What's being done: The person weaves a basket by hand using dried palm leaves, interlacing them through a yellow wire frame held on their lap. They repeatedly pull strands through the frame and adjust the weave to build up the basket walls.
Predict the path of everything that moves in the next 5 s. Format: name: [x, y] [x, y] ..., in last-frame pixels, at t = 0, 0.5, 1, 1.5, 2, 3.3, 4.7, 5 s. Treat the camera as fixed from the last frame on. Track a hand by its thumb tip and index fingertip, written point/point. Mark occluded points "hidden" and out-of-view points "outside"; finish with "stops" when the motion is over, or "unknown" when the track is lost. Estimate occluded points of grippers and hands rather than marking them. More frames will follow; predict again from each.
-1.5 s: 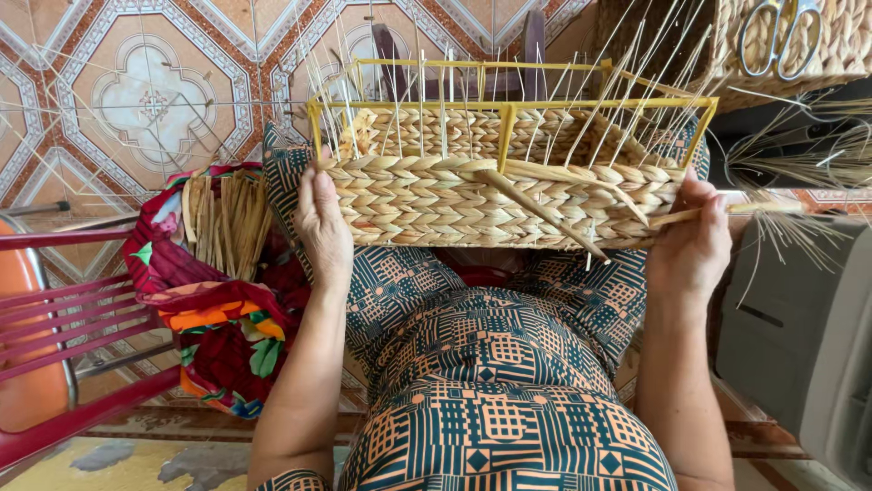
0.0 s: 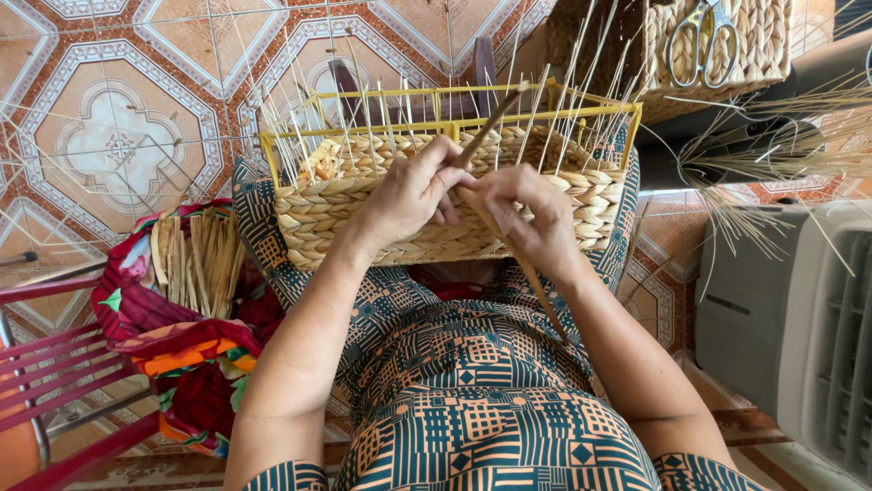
short dried palm leaf strand: [488, 130] [509, 177] [515, 185] [517, 200] [518, 214] [520, 182] hidden hidden
dried palm leaf strand with yellowish tip: [534, 280] [522, 259] [511, 194] [537, 276] [657, 147] [637, 206] [567, 203] [567, 203]
left hand: [460, 169]/[458, 172] [481, 175]/[485, 163] [484, 179]/[489, 177] [479, 178]/[480, 174] [498, 174]/[500, 171] [522, 155]/[516, 159] [203, 249]/[194, 247] [194, 233]/[185, 239]
right hand: [483, 201]/[477, 200] [529, 185]/[540, 172] [528, 195]/[532, 189] [490, 162]/[495, 145] [551, 189]/[554, 155] [531, 174]/[528, 154] [696, 200]/[689, 198] [705, 190]/[697, 189]

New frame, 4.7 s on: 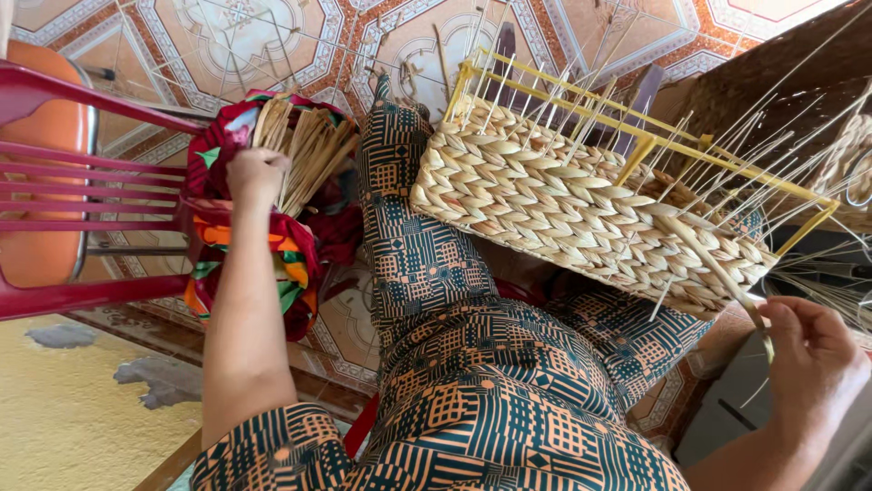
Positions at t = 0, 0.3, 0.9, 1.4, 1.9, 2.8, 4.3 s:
woven basket with yellow wire frame: [599, 205] [599, 205] [599, 205] [577, 197] [585, 198] stops
dried palm leaf strand with yellowish tip: [711, 266] [711, 266] [711, 266] [725, 292] [790, 303] hidden [787, 273]
long dried palm leaf strand: hidden [302, 120] [684, 306] outside [801, 396] [761, 384] [662, 366]
left hand: [296, 146]/[288, 141] [298, 128]/[287, 129] [618, 281]/[628, 262] [629, 211]/[628, 204] [610, 228]/[617, 221] [633, 215]/[623, 221] [639, 225]/[662, 199]
right hand: [780, 315]/[774, 310] [808, 311]/[800, 307] [808, 323]/[793, 318] outside [642, 230]/[651, 223] [692, 246]/[699, 239] [637, 269]/[660, 251]

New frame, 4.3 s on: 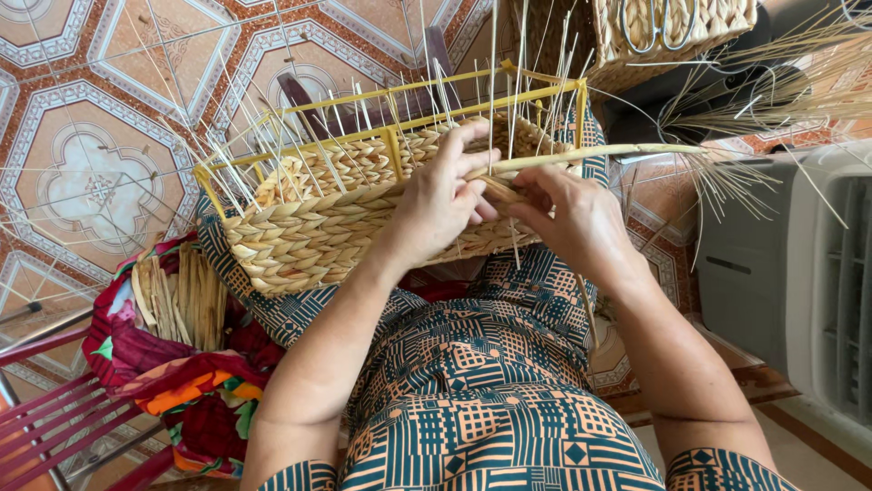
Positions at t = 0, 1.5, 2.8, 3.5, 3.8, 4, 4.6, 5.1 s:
dried palm leaf strand with yellowish tip: [593, 153] [573, 223] [608, 131] [568, 157] [616, 150] [631, 147] [644, 124] [588, 159]
long dried palm leaf strand: [579, 284] [595, 168] hidden [589, 194] [564, 175] [577, 175] [691, 126] [625, 139]
left hand: [482, 174]/[489, 139] [513, 164]/[515, 162] [512, 157]/[510, 154] [527, 135]/[529, 145] [519, 142]/[512, 126] [544, 163]/[542, 136] [545, 147]/[544, 133] [550, 150]/[557, 152]
right hand: [509, 212]/[518, 183] [635, 133]/[643, 94] [539, 135]/[539, 122] [591, 157]/[594, 155] [587, 196]/[620, 166] [597, 188]/[602, 172] [579, 114]/[573, 108] [609, 157]/[627, 120]

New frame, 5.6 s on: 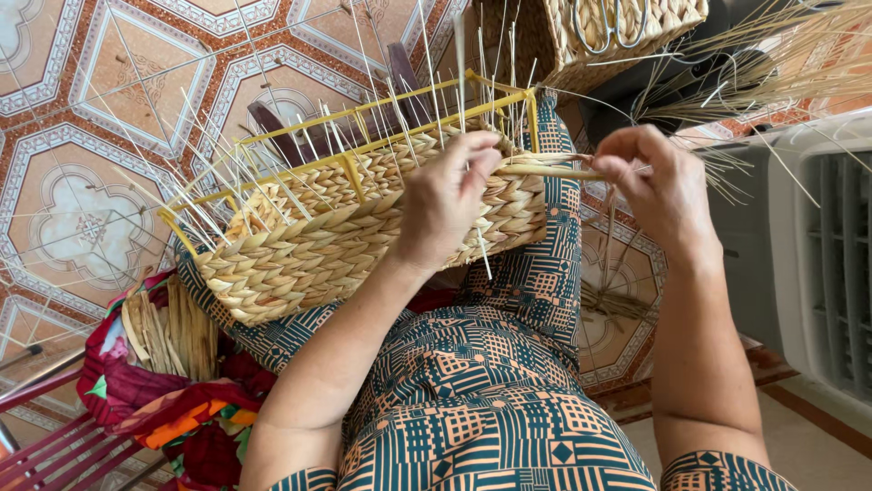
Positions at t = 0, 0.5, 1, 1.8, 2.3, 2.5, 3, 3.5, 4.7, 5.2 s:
woven basket with yellow wire frame: [365, 202] [366, 199] [365, 199] [365, 200] [366, 197] [362, 196] [335, 182] [417, 176] [401, 222] [399, 223]
dried palm leaf strand with yellowish tip: [559, 172] [521, 150] [545, 141] [584, 127] [543, 138] [536, 124] [509, 67] [379, 301] [352, 367] [333, 399]
long dried palm leaf strand: [572, 157] [562, 174] [552, 189] [555, 180] [613, 234] [600, 200] [539, 43] [473, 170] [488, 385] [498, 274]
left hand: [494, 151]/[492, 128] [534, 176]/[518, 175] [521, 140]/[514, 149] [519, 154]/[529, 139] [522, 134]/[522, 134] [538, 121]/[531, 118] [471, 48]/[470, 42] [268, 277]/[268, 277] [292, 324]/[277, 319] [297, 345]/[297, 344]
right hand: [591, 168]/[600, 150] [529, 119]/[535, 115] [537, 128]/[529, 98] [572, 185]/[570, 157] [544, 118]/[546, 107] [540, 106]/[536, 82] [567, 134]/[561, 107] [556, 221]/[575, 161] [325, 293]/[318, 284] [411, 293]/[411, 271]

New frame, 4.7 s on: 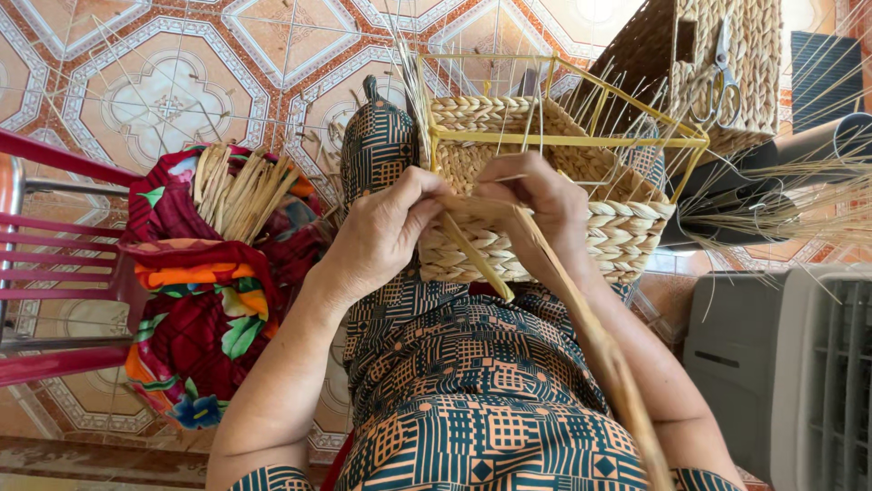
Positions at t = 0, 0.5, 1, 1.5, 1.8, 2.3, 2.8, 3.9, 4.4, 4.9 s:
dried palm leaf strand with yellowish tip: [477, 256] [473, 258] [522, 202] [508, 199] [511, 212] [505, 211] [505, 211] [505, 211] [516, 205] [484, 208]
long dried palm leaf strand: [586, 321] [644, 218] [667, 265] [520, 273] [540, 297] [538, 300] [538, 300] [538, 300] [548, 317] [528, 315]
long dried palm leaf strand: hidden hidden hidden hidden hidden hidden [234, 196] [595, 280] [741, 283] [632, 264]
left hand: [442, 202]/[439, 188] [462, 204]/[470, 199] [478, 206]/[478, 198] [476, 191]/[478, 188] [484, 195]/[489, 195] [245, 184]/[249, 177] [248, 210]/[231, 204] [503, 258]/[503, 234] [479, 215]/[476, 206] [466, 238]/[465, 233]
right hand: [479, 191]/[485, 176] [541, 226]/[552, 206] [522, 210]/[517, 178] [498, 220]/[508, 198] [523, 220]/[542, 212] [638, 242]/[638, 233] [593, 262]/[592, 255] [759, 255]/[753, 251] [726, 296]/[740, 287] [492, 228]/[496, 195]

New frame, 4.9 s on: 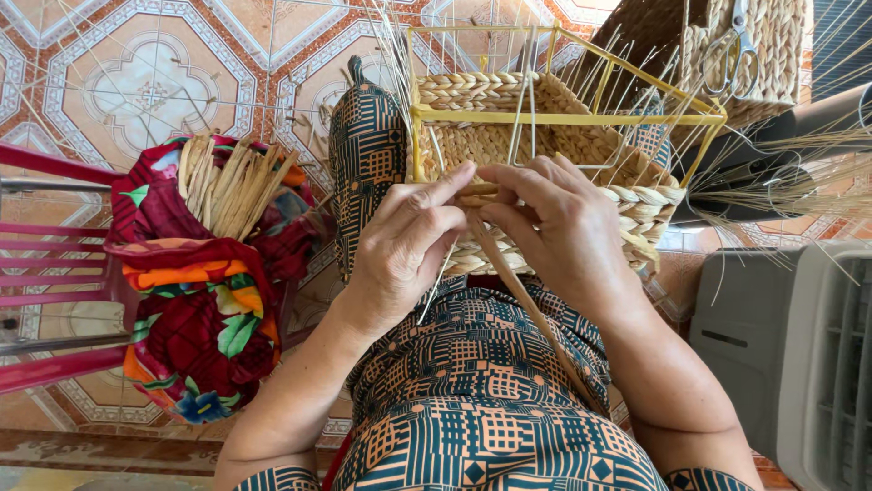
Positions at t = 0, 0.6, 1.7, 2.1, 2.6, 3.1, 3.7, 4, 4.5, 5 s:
woven basket with yellow wire frame: [545, 161] [545, 161] [541, 166] [540, 165] [541, 168] [537, 169] [533, 171] [537, 170] [524, 171] [529, 172]
long dried palm leaf strand: [529, 303] [514, 239] [679, 155] [631, 207] [543, 217] [599, 261] [576, 287] [632, 309] [543, 250] hidden
long dried palm leaf strand: [640, 248] hidden [542, 243] [541, 240] [625, 169] [635, 192] [554, 211] [672, 230] [611, 216] hidden
left hand: [461, 224]/[459, 220] [494, 207]/[498, 180] [511, 198]/[522, 186] [487, 195]/[484, 168] [518, 192]/[507, 188] [509, 199]/[511, 182] [530, 201]/[537, 186] [513, 217]/[518, 184] [518, 198]/[514, 187] [535, 249]/[525, 226]
right hand: [489, 212]/[492, 176] [532, 250]/[536, 235] [585, 219]/[598, 187] [552, 256]/[575, 226] [564, 235]/[569, 220] [611, 181]/[601, 176] [566, 225]/[577, 215] [750, 259]/[745, 238] [574, 276]/[588, 260] [545, 214]/[541, 189]

